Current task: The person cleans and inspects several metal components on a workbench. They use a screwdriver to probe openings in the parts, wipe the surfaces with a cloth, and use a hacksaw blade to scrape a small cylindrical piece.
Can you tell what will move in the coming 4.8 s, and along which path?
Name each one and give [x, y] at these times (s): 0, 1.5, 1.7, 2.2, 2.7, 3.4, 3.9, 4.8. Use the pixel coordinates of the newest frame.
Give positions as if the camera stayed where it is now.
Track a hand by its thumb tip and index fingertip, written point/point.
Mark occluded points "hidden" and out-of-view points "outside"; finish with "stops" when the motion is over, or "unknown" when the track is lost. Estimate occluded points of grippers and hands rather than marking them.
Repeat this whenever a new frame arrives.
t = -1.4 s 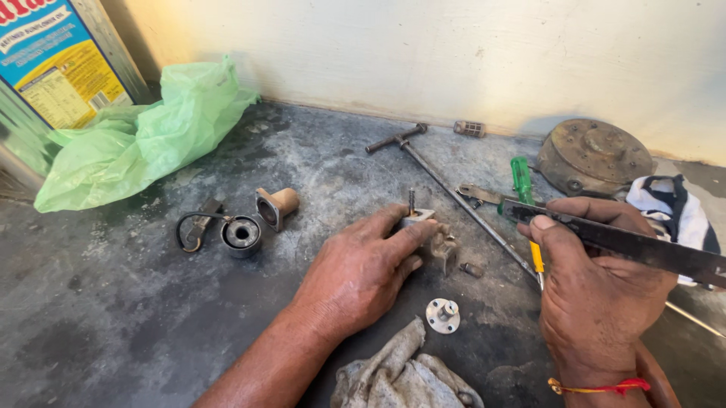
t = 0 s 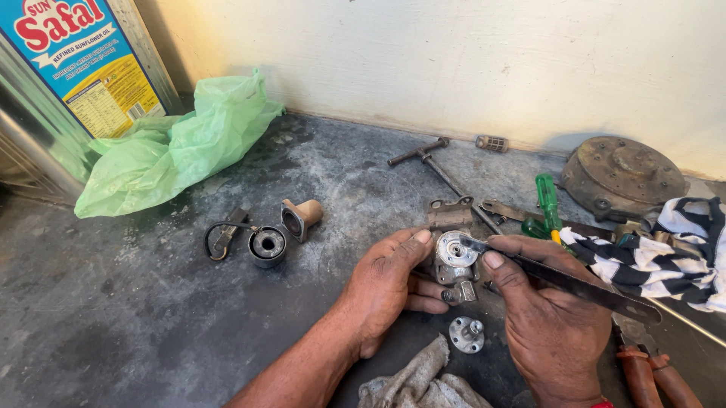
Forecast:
hacksaw blade: [565, 281] [571, 286] [568, 281] [549, 283] [581, 278] [570, 281] [570, 278] [565, 281]
metal valve body with bracket: [455, 254] [454, 260] [447, 266] [443, 277] [452, 263] stops
left hand: [424, 233]/[447, 243] [419, 224]/[445, 259] [418, 223]/[445, 259] [418, 227]/[447, 253] [419, 231]/[445, 243] stops
right hand: [495, 258]/[500, 244] [494, 266]/[496, 251] [492, 270]/[495, 255] [488, 285]/[483, 271] [506, 264]/[510, 247] [488, 269]/[492, 255] [488, 267]/[490, 256] [487, 270]/[488, 259]

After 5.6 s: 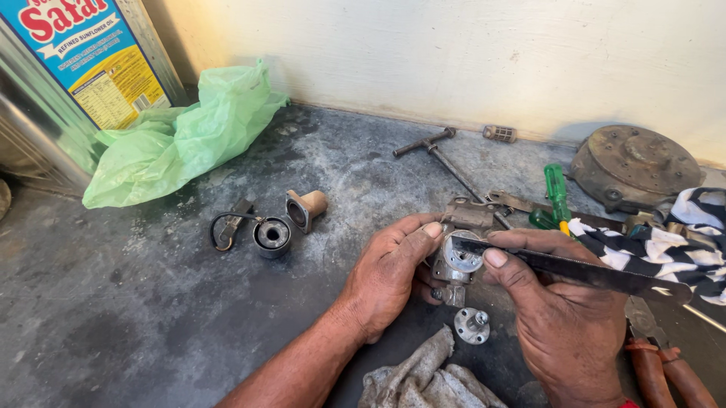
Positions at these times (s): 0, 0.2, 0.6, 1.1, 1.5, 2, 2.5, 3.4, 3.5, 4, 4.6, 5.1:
hacksaw blade: [573, 269] [576, 268] [593, 268] [583, 274] [583, 272] [575, 272] [582, 276] [591, 271] [582, 271] [575, 273] [587, 285] [577, 287]
left hand: [433, 224]/[451, 227] [434, 225]/[452, 228] [434, 225]/[452, 227] [433, 226]/[449, 227] [433, 228]/[450, 227] [432, 231]/[446, 226] [434, 232]/[452, 229] [426, 219]/[448, 249] [425, 218]/[448, 250] [427, 217]/[449, 256] [423, 216]/[455, 250] [444, 231]/[456, 243]
right hand: [494, 257]/[500, 242] [494, 257]/[501, 244] [506, 255]/[511, 245] [498, 258]/[505, 245] [502, 252]/[508, 240] [497, 256]/[502, 244] [498, 264]/[502, 248] [508, 253]/[514, 238] [502, 254]/[508, 239] [497, 257]/[503, 242] [497, 260]/[498, 246] [498, 264]/[501, 245]

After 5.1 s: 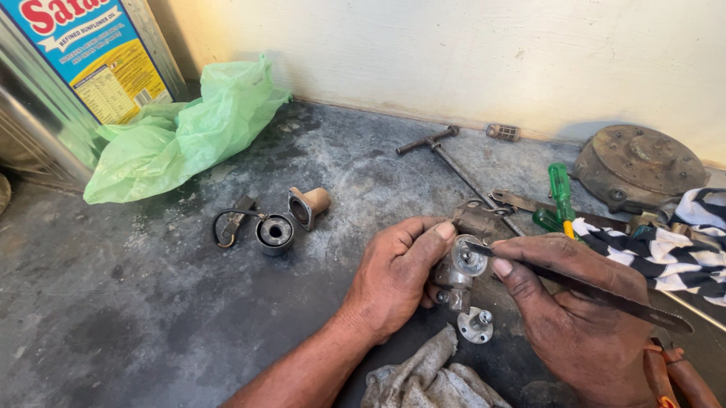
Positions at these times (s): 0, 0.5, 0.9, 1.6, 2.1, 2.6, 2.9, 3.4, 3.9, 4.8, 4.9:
hacksaw blade: [581, 286] [605, 267] [609, 234] [615, 234] [618, 234] hidden hidden hidden hidden [590, 224] [596, 230]
metal valve body with bracket: [467, 258] [456, 239] [444, 228] [450, 231] [443, 225] [415, 210] [416, 212] [417, 211] [406, 196] [425, 201] [425, 201]
round silver flange with stem: [475, 325] [475, 325] [475, 325] [530, 315] [530, 318] [530, 318] [534, 306] [449, 285] [431, 280] hidden hidden
small cylindrical metal plunger: hidden [502, 277] [502, 277] [502, 277] [502, 277] [502, 277] [502, 277] [502, 277] [502, 277] [509, 255] [510, 259]
left hand: [446, 228]/[458, 240] [431, 220]/[446, 225] [412, 213]/[433, 218] [421, 215]/[440, 218] [412, 214]/[436, 209] [405, 191]/[398, 189] [412, 192]/[402, 186] [407, 192]/[391, 177] [406, 181]/[383, 176] [525, 280]/[524, 255] [527, 279]/[526, 258]
right hand: [501, 262]/[504, 242] [515, 239]/[521, 226] [537, 253]/[524, 245] [527, 303]/[544, 301] [577, 241]/[550, 254] [511, 282]/[533, 290] [533, 292]/[550, 281] [457, 279]/[463, 251] [532, 274]/[530, 257] [542, 272]/[535, 260] [542, 269]/[536, 255]

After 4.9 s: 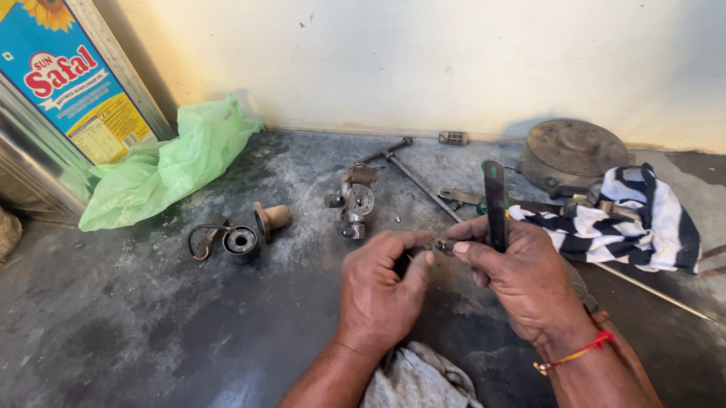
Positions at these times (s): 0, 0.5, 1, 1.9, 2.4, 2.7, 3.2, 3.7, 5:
hacksaw blade: [496, 209] [494, 208] [502, 208] [518, 207] [509, 208] [497, 207] [487, 207] [456, 206] [526, 191]
small cylindrical metal plunger: [445, 245] [442, 243] [460, 250] [468, 242] [456, 242] [445, 244] [416, 228] [435, 238] [440, 240]
left hand: [428, 250]/[426, 234] [424, 251]/[420, 246] [415, 246]/[411, 241] [427, 281]/[426, 267] [432, 261]/[425, 223] [441, 259]/[435, 236] [419, 238]/[414, 221] [434, 248]/[439, 226] [437, 249]/[450, 228]
right hand: [457, 247]/[454, 236] [455, 246]/[452, 236] [465, 254]/[461, 246] [483, 243]/[469, 231] [472, 244]/[467, 233] [462, 246]/[461, 236] [481, 225]/[470, 223] [449, 238]/[442, 227] [477, 216]/[506, 193]

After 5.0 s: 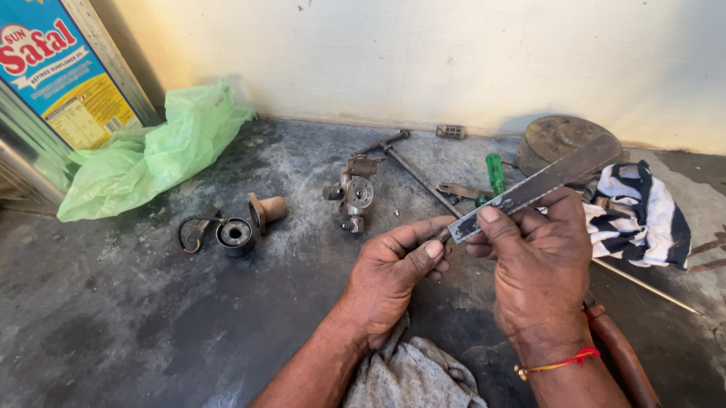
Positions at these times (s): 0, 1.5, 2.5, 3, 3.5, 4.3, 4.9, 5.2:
hacksaw blade: [535, 188] [530, 187] [504, 191] [517, 187] [501, 189] [530, 184] [519, 186] [515, 183]
small cylindrical metal plunger: [442, 237] [444, 245] [441, 255] [446, 252] [445, 251] [443, 251] stops
left hand: [442, 246]/[454, 225] [445, 257]/[454, 232] [447, 263]/[458, 234] [447, 265]/[457, 238] [444, 259]/[450, 236] [445, 270]/[449, 240] [451, 263]/[454, 240] [450, 263]/[455, 234]
right hand: [485, 213]/[514, 190] [485, 210]/[508, 193] [472, 221]/[489, 199] [478, 215]/[495, 198] [469, 219]/[485, 203] [494, 212]/[510, 197] [484, 214]/[502, 197] [476, 215]/[493, 199]

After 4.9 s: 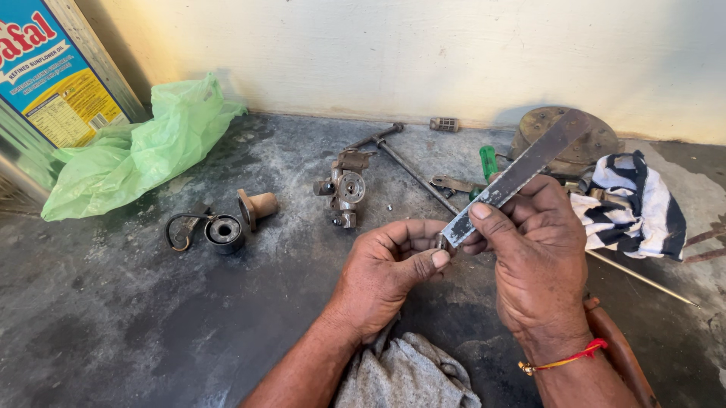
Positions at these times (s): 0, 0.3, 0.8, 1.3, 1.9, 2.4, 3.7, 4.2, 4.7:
hacksaw blade: [514, 179] [510, 176] [513, 175] [513, 176] [503, 180] [507, 175] [483, 179] [500, 169] [516, 176]
right hand: [478, 208]/[497, 190] [471, 209]/[488, 193] [472, 211]/[487, 196] [472, 212]/[487, 195] [467, 213]/[482, 198] [471, 210]/[485, 197] [454, 223]/[464, 211] [469, 213]/[478, 202] [469, 216]/[490, 189]

